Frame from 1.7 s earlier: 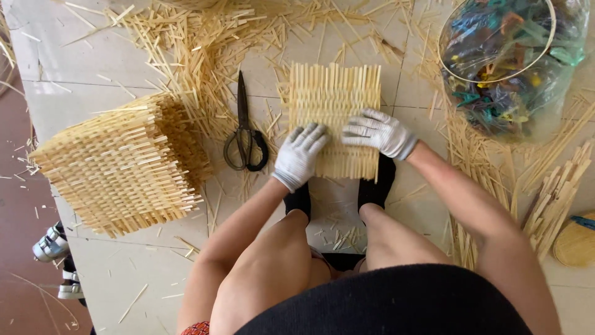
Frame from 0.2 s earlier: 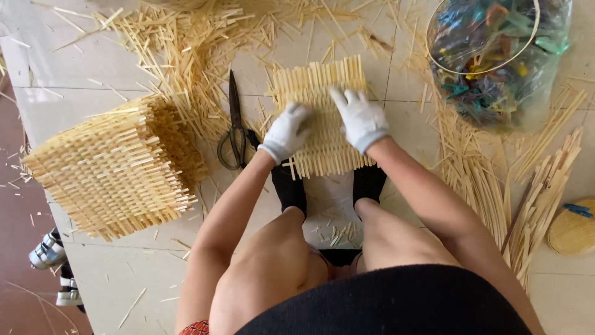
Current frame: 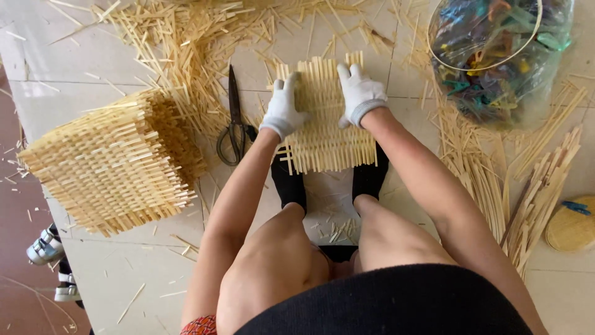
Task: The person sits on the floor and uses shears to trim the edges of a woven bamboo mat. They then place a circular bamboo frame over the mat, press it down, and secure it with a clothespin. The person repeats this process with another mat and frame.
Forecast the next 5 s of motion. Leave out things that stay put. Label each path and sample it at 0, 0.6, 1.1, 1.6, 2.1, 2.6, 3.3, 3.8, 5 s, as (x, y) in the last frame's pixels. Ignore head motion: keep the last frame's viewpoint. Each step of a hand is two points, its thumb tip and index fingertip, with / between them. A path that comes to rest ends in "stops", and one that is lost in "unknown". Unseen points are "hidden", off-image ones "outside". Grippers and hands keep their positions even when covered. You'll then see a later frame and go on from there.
left hand: (308, 114)/(296, 69) (301, 113)/(299, 75) (308, 113)/(290, 72) (299, 121)/(297, 82) (306, 159)/(319, 117) (299, 156)/(321, 120) (329, 156)/(331, 120) (330, 157)/(333, 120) (301, 118)/(287, 114)
right hand: (343, 126)/(343, 60) (339, 129)/(339, 71) (340, 128)/(346, 67) (340, 127)/(346, 88) (347, 154)/(342, 106) (346, 156)/(342, 109) (325, 157)/(338, 102) (300, 93)/(310, 68) (341, 122)/(363, 113)

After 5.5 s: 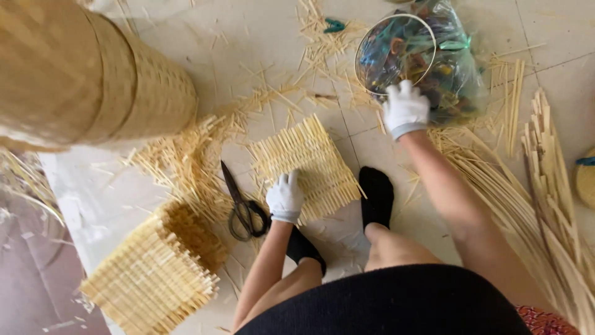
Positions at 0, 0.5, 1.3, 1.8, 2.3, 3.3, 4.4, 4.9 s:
woven bamboo mat: (305, 169) (304, 175) (304, 175) (304, 175) (304, 175) (304, 175) (309, 187) (306, 184)
circular bamboo frame: (395, 55) (314, 142) (308, 167) (305, 168) (311, 170) (318, 189) (312, 181) (310, 178)
left hand: (293, 183)/(296, 173) (284, 176)/(267, 158) (282, 180)/(274, 169) (280, 177)/(273, 170) (288, 178)/(278, 165) (294, 189)/(286, 175) (306, 151)/(310, 143) (299, 153)/(302, 140)
right hand: (383, 104)/(391, 93) (340, 176)/(334, 171) (335, 143)/(332, 135) (334, 146)/(330, 136) (341, 146)/(339, 135) (344, 160)/(345, 154) (315, 141)/(322, 143) (312, 137)/(318, 141)

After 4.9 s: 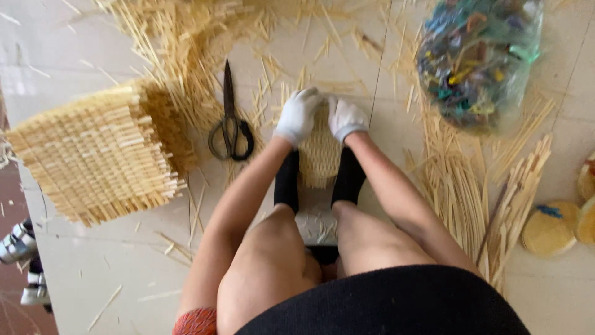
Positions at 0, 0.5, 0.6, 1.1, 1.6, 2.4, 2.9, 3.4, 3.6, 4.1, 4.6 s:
woven bamboo mat: (321, 144) (321, 160) (323, 160) (322, 156) (337, 158) (334, 139) (332, 151) (327, 148) (328, 147) (329, 150) (344, 125)
circular bamboo frame: (322, 139) (320, 148) (322, 146) (320, 146) (331, 155) (333, 133) (328, 150) (323, 145) (324, 143) (325, 148) (331, 115)
left hand: (313, 107)/(321, 95) (297, 131)/(299, 120) (296, 132)/(296, 120) (295, 123)/(297, 120) (330, 200)/(331, 196) (305, 116)/(302, 121) (317, 119)/(308, 108) (315, 115)/(317, 113) (313, 111)/(315, 109) (300, 127)/(300, 122) (302, 140)/(301, 124)
right hand: (329, 96)/(330, 103) (313, 119)/(309, 101) (306, 119)/(305, 114) (300, 108)/(308, 111) (281, 146)/(292, 139) (359, 101)/(363, 107) (341, 122)/(339, 109) (331, 108)/(334, 113) (329, 102)/(334, 111) (333, 105)/(337, 112) (370, 86)/(360, 99)

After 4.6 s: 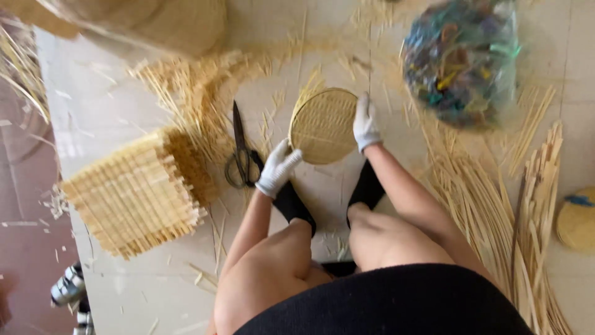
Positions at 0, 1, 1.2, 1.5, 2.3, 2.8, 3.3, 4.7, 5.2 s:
woven bamboo mat: (325, 126) (329, 131) (335, 146) (333, 150) (353, 123) (342, 117) (334, 117) (342, 131) (348, 130)
circular bamboo frame: (325, 126) (331, 135) (334, 148) hidden hidden hidden hidden (346, 136) (352, 138)
large black shears: (242, 151) (242, 151) (242, 151) (242, 151) (242, 151) (242, 151) (243, 159) (314, 177) (315, 173)
round wooden mold with block handle: hidden (329, 119) (334, 132) (331, 149) (352, 124) (342, 117) (333, 117) (332, 127) (332, 132)
left hand: (299, 148)/(298, 136) (320, 137)/(320, 127) (319, 156)/(320, 151) (290, 175)/(286, 167) (303, 172)/(297, 164) (297, 176)/(291, 167) (261, 177)/(243, 170) (318, 191)/(315, 187) (321, 189)/(317, 175)
right hand: (359, 97)/(355, 111) (339, 133)/(341, 121) (351, 153)/(349, 142) (343, 178)/(342, 169) (332, 135)/(335, 105) (321, 126)/(328, 89) (373, 151)/(359, 135) (357, 144)/(341, 131) (352, 147)/(345, 111)

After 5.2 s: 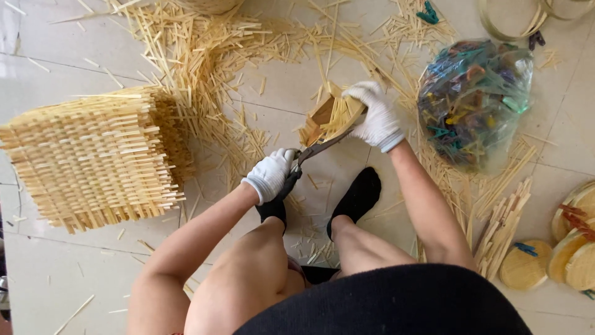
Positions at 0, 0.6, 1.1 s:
left hand: (298, 171)/(295, 155) (295, 172)/(290, 168) (296, 174)/(294, 158)

